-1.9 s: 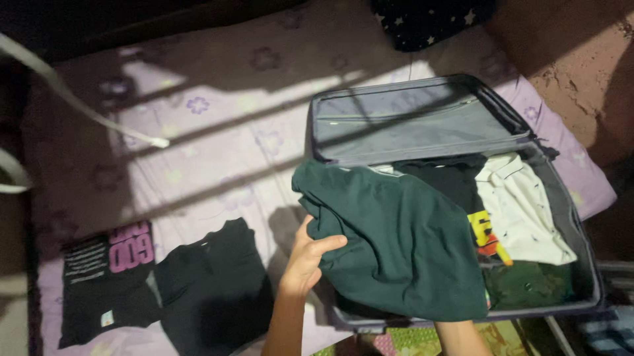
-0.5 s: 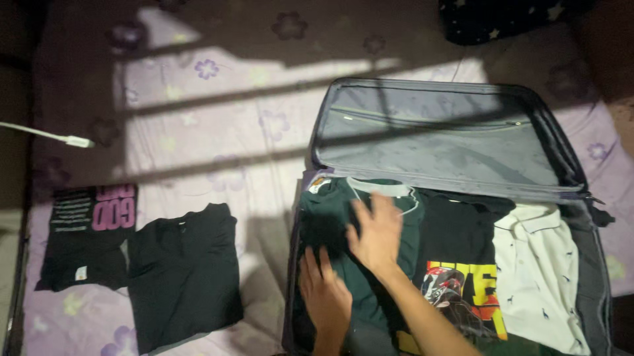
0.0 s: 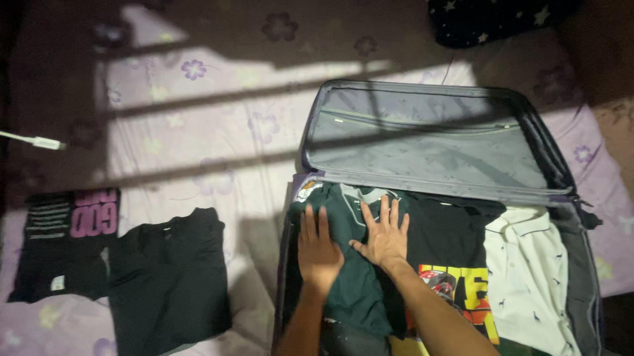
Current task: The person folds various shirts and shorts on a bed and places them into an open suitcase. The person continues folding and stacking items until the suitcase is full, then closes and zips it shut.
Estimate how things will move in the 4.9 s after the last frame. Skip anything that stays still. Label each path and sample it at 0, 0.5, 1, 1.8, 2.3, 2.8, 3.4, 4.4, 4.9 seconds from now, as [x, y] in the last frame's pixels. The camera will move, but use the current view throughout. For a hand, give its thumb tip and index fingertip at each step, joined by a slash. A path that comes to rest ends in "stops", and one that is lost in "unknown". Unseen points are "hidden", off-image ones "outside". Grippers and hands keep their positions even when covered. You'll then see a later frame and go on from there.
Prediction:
dark green V-neck shirt: [349, 257] [345, 254] [338, 245] stops
plain black V-neck shirt: [170, 285] [170, 285] [170, 285] [152, 285] [165, 296] [228, 310] [417, 305] [414, 261] [415, 261]
left hand: [332, 245]/[318, 211] [307, 233]/[302, 217] [177, 324]/[167, 308] [152, 333]/[155, 306] outside/[148, 333] [143, 336]/[148, 304] [369, 304]/[369, 270] [401, 241]/[410, 200] [397, 233]/[400, 201]
right hand: [352, 245]/[365, 201] [345, 238]/[364, 208] [227, 303]/[239, 287] [205, 305]/[201, 304] [204, 292]/[198, 290] [265, 309]/[253, 301] [489, 320]/[465, 296] [443, 255]/[464, 212] [423, 248]/[449, 223]

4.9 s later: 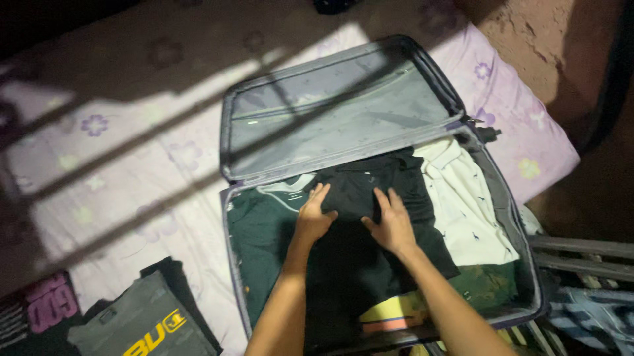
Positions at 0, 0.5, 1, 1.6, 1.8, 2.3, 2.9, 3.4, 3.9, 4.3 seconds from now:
plain black V-neck shirt: [369, 232] [400, 210] stops
gray FUBU shirt: [144, 326] [144, 326] [189, 313] [185, 317] [184, 322] [172, 325] [191, 348] [203, 295] [314, 263] [318, 260]
left hand: [336, 215]/[327, 184] [209, 291]/[205, 281] outside outside outside outside outside outside/[143, 324] [282, 306]/[286, 288] [299, 276]/[294, 256]
right hand: [364, 220]/[378, 187] [267, 274]/[275, 252] [203, 332]/[219, 312] [189, 354]/[200, 345] outside/[196, 354] outside/[200, 348] outside [242, 320]/[248, 288] [363, 285]/[368, 283] [364, 253]/[359, 245]

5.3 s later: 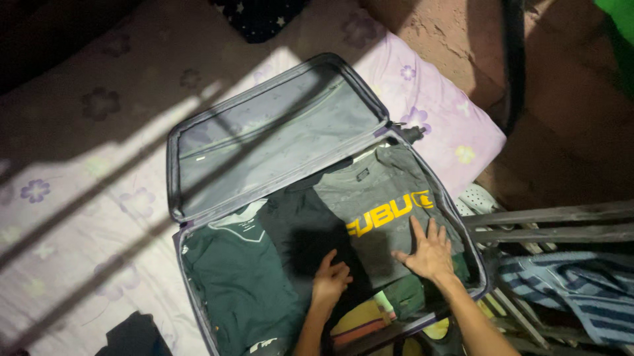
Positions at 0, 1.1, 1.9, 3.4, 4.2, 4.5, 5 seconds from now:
gray FUBU shirt: [386, 213] [405, 203] stops
black hamburger print shirt: [134, 339] outside outside outside [282, 265] [278, 270] [279, 270]
left hand: [346, 268]/[337, 252] outside outside outside [228, 303]/[207, 284] [255, 277]/[219, 246] [245, 265]/[220, 250]
right hand: [395, 256]/[416, 217] outside/[201, 346] outside outside [312, 251]/[325, 226] [268, 262]/[252, 211] [265, 250]/[259, 210]

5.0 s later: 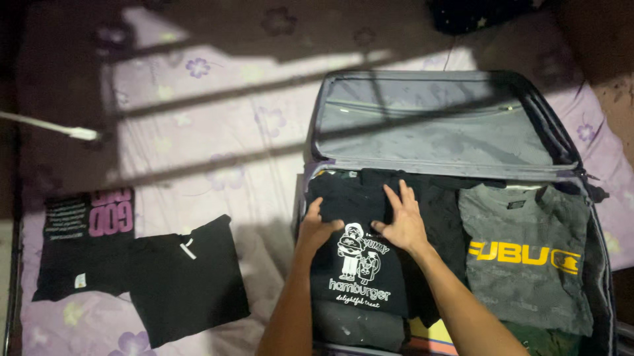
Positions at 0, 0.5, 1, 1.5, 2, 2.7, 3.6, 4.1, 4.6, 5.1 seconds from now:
black shorts with white drawstring: [188, 280] [188, 280] [206, 276] [216, 272] [220, 296] [316, 249] [453, 254] [437, 250] [448, 255] [448, 255]
left hand: [339, 226]/[319, 200] [224, 264]/[222, 256] [153, 295]/[143, 289] [177, 285]/[156, 288] [183, 307]/[190, 303] [292, 280]/[283, 242] [438, 247]/[430, 211] [413, 232]/[391, 203] [353, 222]/[345, 203] [227, 255]/[222, 243]
right hand: [373, 223]/[387, 183] [295, 243]/[297, 228] [245, 266]/[256, 256] [227, 276]/[249, 272] [230, 300]/[228, 302] [359, 259]/[357, 246] [465, 240]/[503, 216] [470, 236]/[486, 203] [457, 236]/[477, 218] [362, 240]/[370, 219]

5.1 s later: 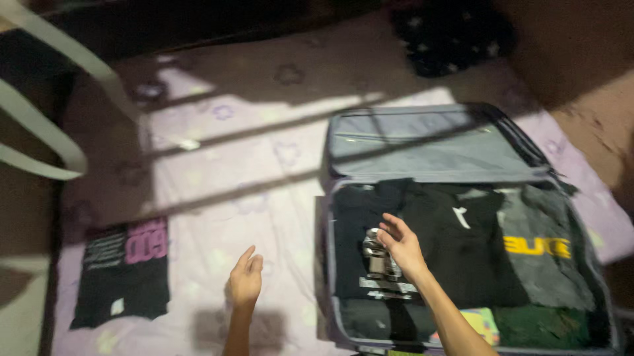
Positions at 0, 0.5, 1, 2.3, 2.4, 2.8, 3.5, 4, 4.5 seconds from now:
black shirt with pink GOD print: [124, 272] [124, 272] [124, 272] [151, 266] [163, 278] [200, 291] [219, 296] [237, 297] [236, 298]
left hand: [259, 260]/[252, 250] [159, 333]/[157, 325] outside [137, 309]/[140, 312] [159, 323]/[166, 320] [220, 307]/[227, 308] [185, 279]/[182, 280] [204, 293]/[205, 286] [197, 300]/[195, 279]
right hand: [380, 233]/[385, 217] [269, 254]/[273, 242] [199, 285]/[206, 274] [190, 262]/[192, 261] [199, 261]/[203, 259] [229, 249]/[232, 232] [256, 297]/[260, 299] [259, 282]/[265, 280] [267, 276]/[270, 267]

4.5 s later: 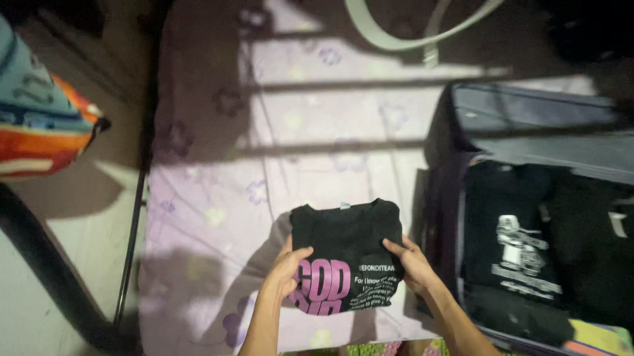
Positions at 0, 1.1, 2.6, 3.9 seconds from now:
black shirt with pink GOD print: [345, 257] [550, 280] [541, 244] [540, 238]
purple suitcase: [535, 213] [535, 213] [535, 213] [566, 210]
left hand: [311, 249]/[302, 227] [523, 271]/[489, 234] [527, 220]/[514, 186] [464, 144]/[458, 120]
right hand: [386, 242]/[383, 233] [617, 299]/[607, 274] [559, 258]/[571, 200] [541, 234]/[575, 197]

